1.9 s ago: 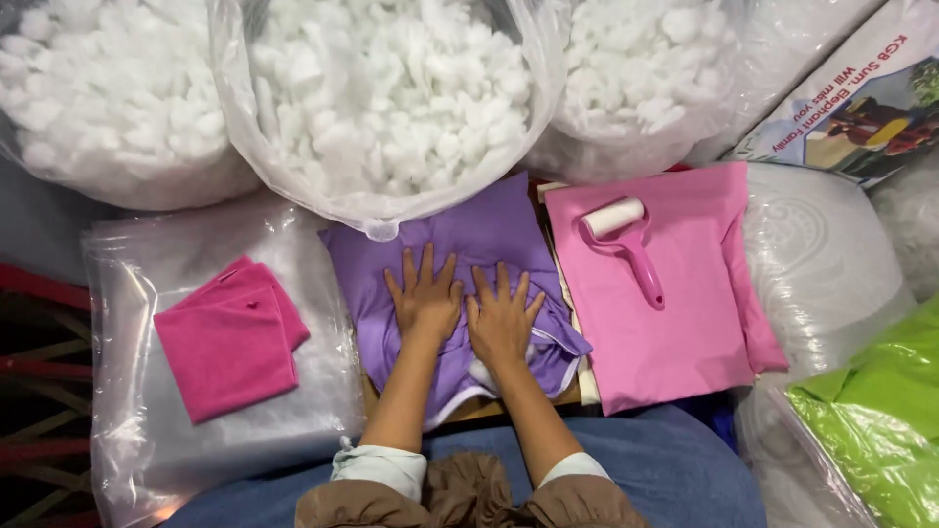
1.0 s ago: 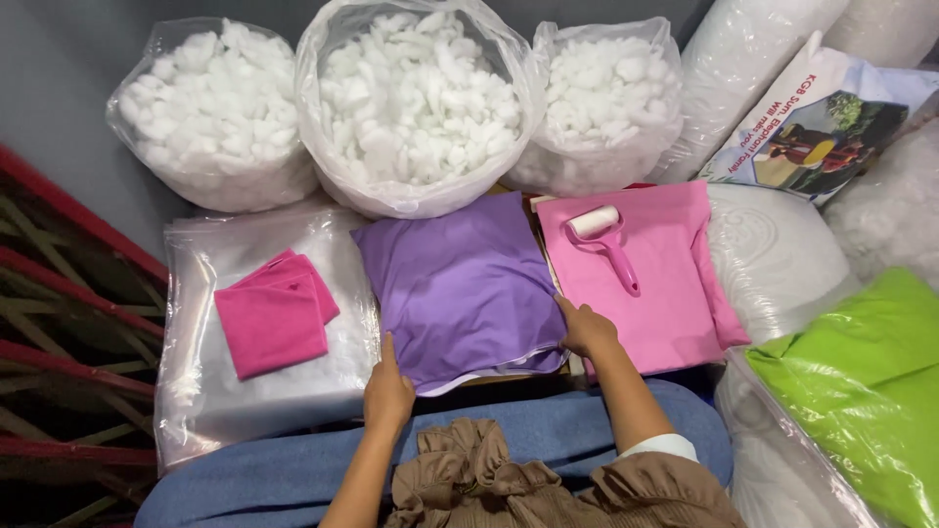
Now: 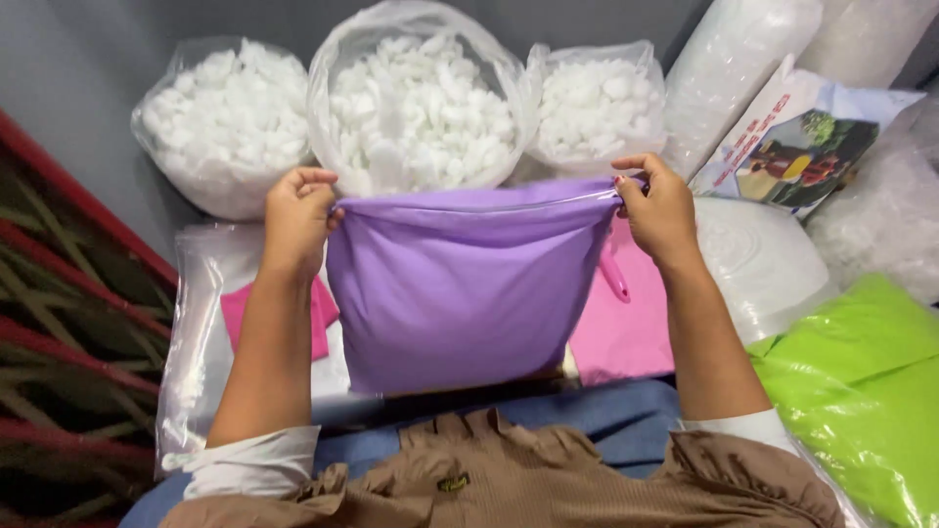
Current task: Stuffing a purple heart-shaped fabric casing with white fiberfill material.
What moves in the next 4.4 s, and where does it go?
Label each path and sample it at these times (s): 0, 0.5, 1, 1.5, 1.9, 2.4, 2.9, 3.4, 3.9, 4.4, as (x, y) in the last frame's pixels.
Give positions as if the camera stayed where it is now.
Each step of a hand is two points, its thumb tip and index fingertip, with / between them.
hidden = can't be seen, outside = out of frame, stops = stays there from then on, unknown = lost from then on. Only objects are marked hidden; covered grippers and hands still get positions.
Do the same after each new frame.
purple fabric cushion casing: (462, 282) (470, 287) (464, 302) (461, 291) (460, 297) (457, 303) (461, 294) (461, 273) (457, 286) (447, 275)
left hand: (331, 199)/(331, 180) (362, 357)/(381, 337) (465, 356)/(453, 322) (463, 306)/(456, 282) (459, 301)/(446, 279) (485, 389)/(470, 370) (437, 358)/(431, 350) (382, 278)/(399, 286) (410, 308)/(412, 293) (441, 269)/(438, 261)
right hand: (619, 181)/(615, 164) (597, 287)/(581, 281) (480, 325)/(495, 294) (471, 284)/(483, 259) (469, 285)/(482, 264) (549, 360)/(537, 342) (543, 290)/(536, 281) (541, 268)/(522, 267) (514, 286)/(498, 263) (474, 253)/(469, 235)

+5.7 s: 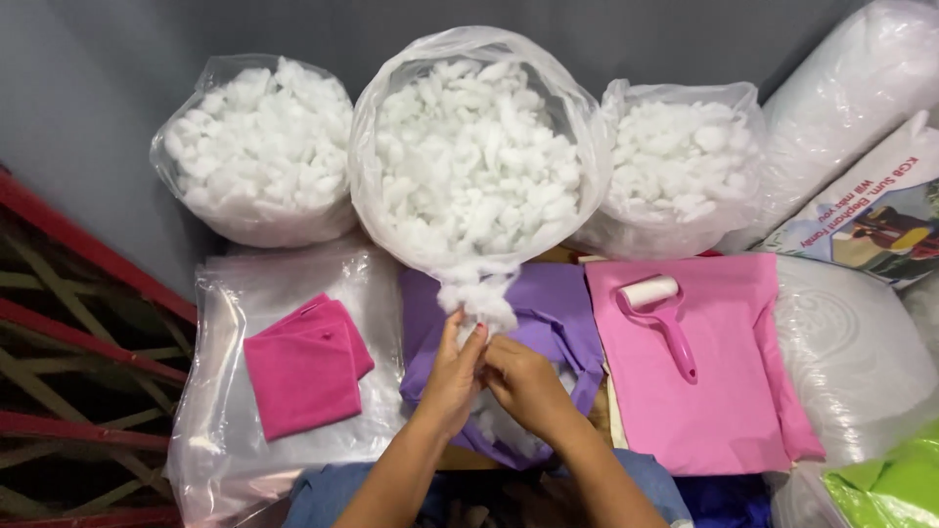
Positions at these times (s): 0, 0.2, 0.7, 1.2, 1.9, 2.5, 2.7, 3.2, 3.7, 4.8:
clump of white fiberfill: (478, 299) (470, 308) (510, 350) (504, 355) (506, 374) (513, 368) (506, 369) (507, 372) (519, 356) (523, 367)
left hand: (482, 326)/(473, 305) (475, 339)/(473, 327) (489, 375)/(494, 367) (480, 375)/(482, 345) (488, 383)/(502, 342) (490, 369)/(481, 347) (495, 373)/(486, 354) (489, 378)/(488, 351) (476, 368)/(491, 359) (486, 362)/(488, 357)
right hand: (488, 373)/(485, 375) (498, 382)/(482, 382) (520, 350)/(512, 330) (521, 370)/(525, 315) (498, 397)/(499, 367) (508, 391)/(507, 349) (500, 391)/(502, 357) (499, 399)/(493, 349) (536, 375)/(538, 335) (567, 359)/(565, 342)

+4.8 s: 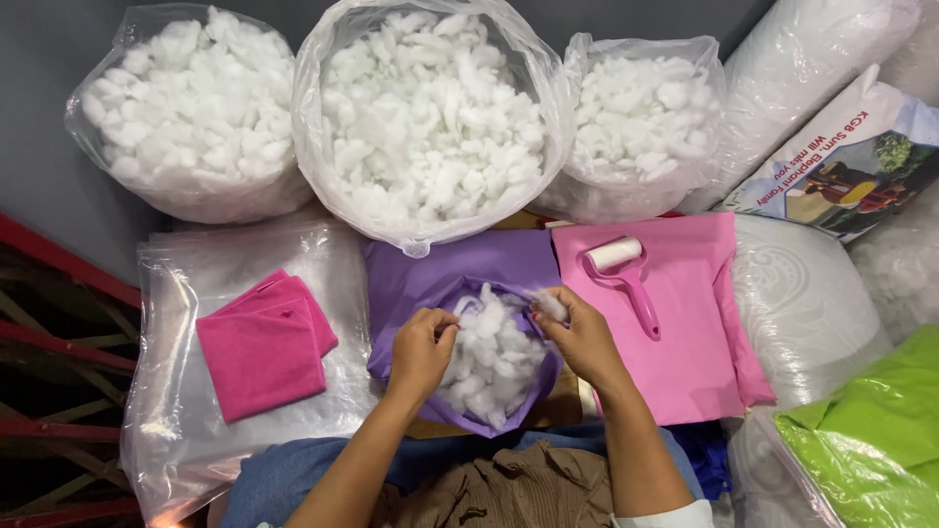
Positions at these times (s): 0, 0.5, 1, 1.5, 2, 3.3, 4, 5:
clump of white fiberfill: (491, 331) (489, 338) (475, 331) (492, 338) (475, 346) hidden hidden hidden
left hand: (455, 329)/(457, 324) (467, 353)/(480, 340) (453, 361)/(461, 368) (458, 362)/(463, 346) (471, 373)/(470, 339) (366, 310)/(369, 308) (364, 371)/(356, 367) (487, 345)/(473, 337)
right hand: (534, 321)/(532, 304) (505, 352)/(499, 334) (482, 357)/(480, 317) (516, 342)/(526, 304) (482, 351)/(479, 312) (618, 269)/(618, 263) (591, 342)/(584, 341) (494, 336)/(502, 303)

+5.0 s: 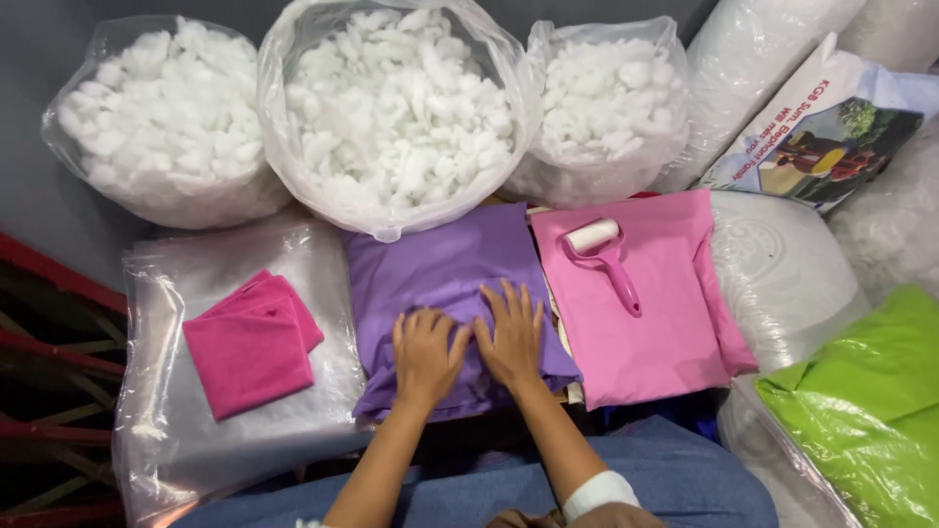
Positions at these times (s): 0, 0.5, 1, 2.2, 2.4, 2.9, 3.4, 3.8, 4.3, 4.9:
purple fabric cushion casing: (458, 308) (457, 319) (454, 322) (452, 307) (449, 283) (465, 275) (475, 275) (485, 276) (474, 276) (459, 328)
left hand: (469, 331)/(456, 324) (449, 307)/(438, 280) (450, 349)/(438, 317) (388, 362)/(394, 345) (390, 344)/(386, 315) (413, 310)/(417, 307) (428, 323)/(434, 317) (438, 326)/(440, 321) (421, 310)/(428, 310) (438, 340)/(433, 320)
right hand: (476, 322)/(482, 290) (460, 291)/(474, 261) (471, 332)/(482, 299) (505, 378)/(481, 335) (535, 325)/(515, 298) (508, 334)/(489, 254) (445, 310)/(442, 311) (442, 316)/(443, 316) (481, 314)/(482, 313) (500, 322)/(511, 294)

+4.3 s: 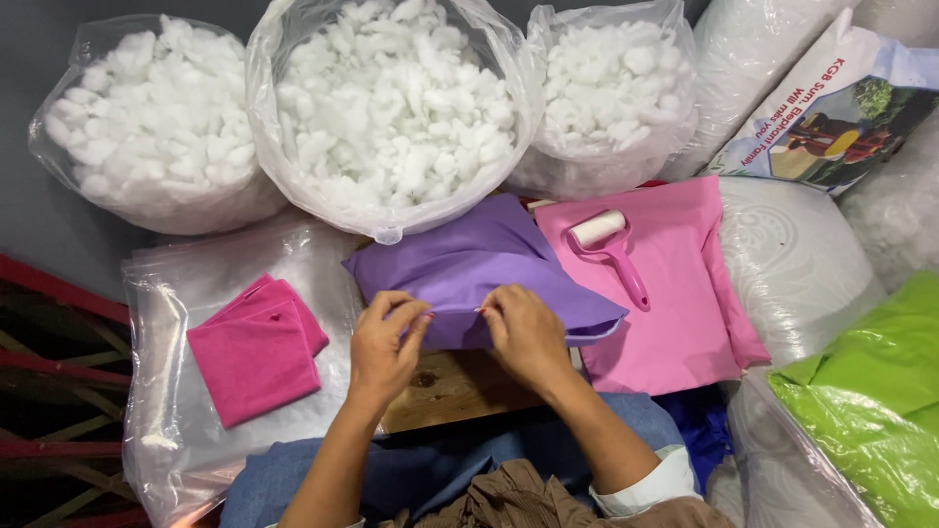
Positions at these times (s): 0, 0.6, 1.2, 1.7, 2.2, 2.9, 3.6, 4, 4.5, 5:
purple fabric cushion casing: (477, 273) (463, 325) (462, 324) (457, 316) (559, 250) (468, 326) (483, 308) (487, 306) (460, 345) (449, 340)
left hand: (424, 311)/(431, 310) (443, 340)/(436, 318) (443, 304)/(427, 276) (429, 307)/(409, 284) (474, 325)/(481, 307) (479, 358)/(468, 330) (450, 328)/(394, 303) (479, 360)/(453, 324) (404, 328)/(338, 303) (459, 361)/(446, 333)
right hand: (486, 313)/(487, 311) (505, 318)/(516, 289) (453, 292)/(464, 266) (506, 301)/(535, 278) (556, 290)/(531, 261) (499, 347)/(503, 323) (544, 297)/(545, 266) (555, 341)/(550, 308) (540, 298)/(579, 253) (491, 354)/(491, 325)

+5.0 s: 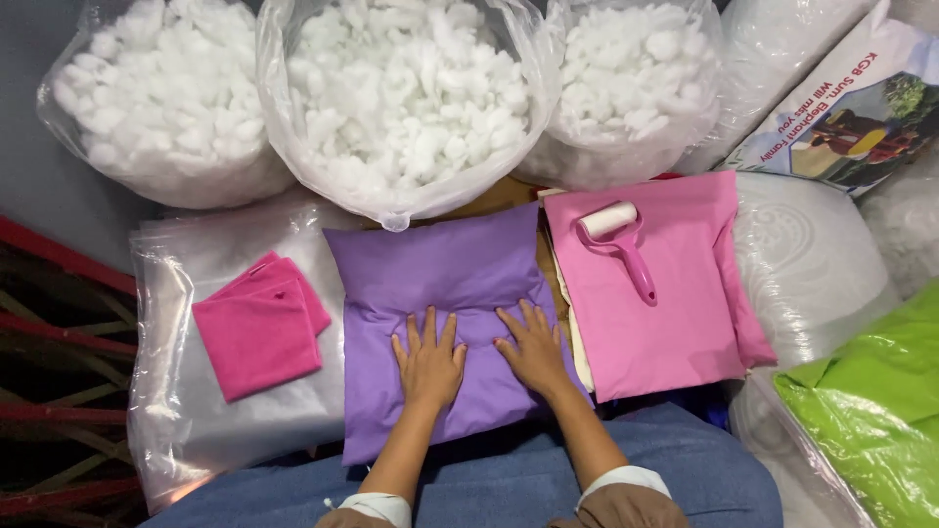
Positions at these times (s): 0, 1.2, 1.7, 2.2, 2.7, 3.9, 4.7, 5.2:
purple fabric cushion casing: (455, 326) (425, 340) (471, 311) (471, 304) (470, 311) (531, 327) (454, 326) (453, 329)
left hand: (464, 346)/(452, 318) (386, 267)/(391, 265) (478, 309)/(464, 297) (472, 292)/(460, 266) (468, 278)/(447, 250) (422, 301)/(454, 298) (447, 309)/(426, 287) (442, 290)/(426, 261)
right hand: (496, 341)/(497, 312) (581, 290)/(553, 254) (495, 283)/(506, 253) (485, 283)/(491, 258) (482, 280)/(493, 248) (602, 309)/(609, 278) (467, 303)/(476, 277) (453, 279)/(459, 249)

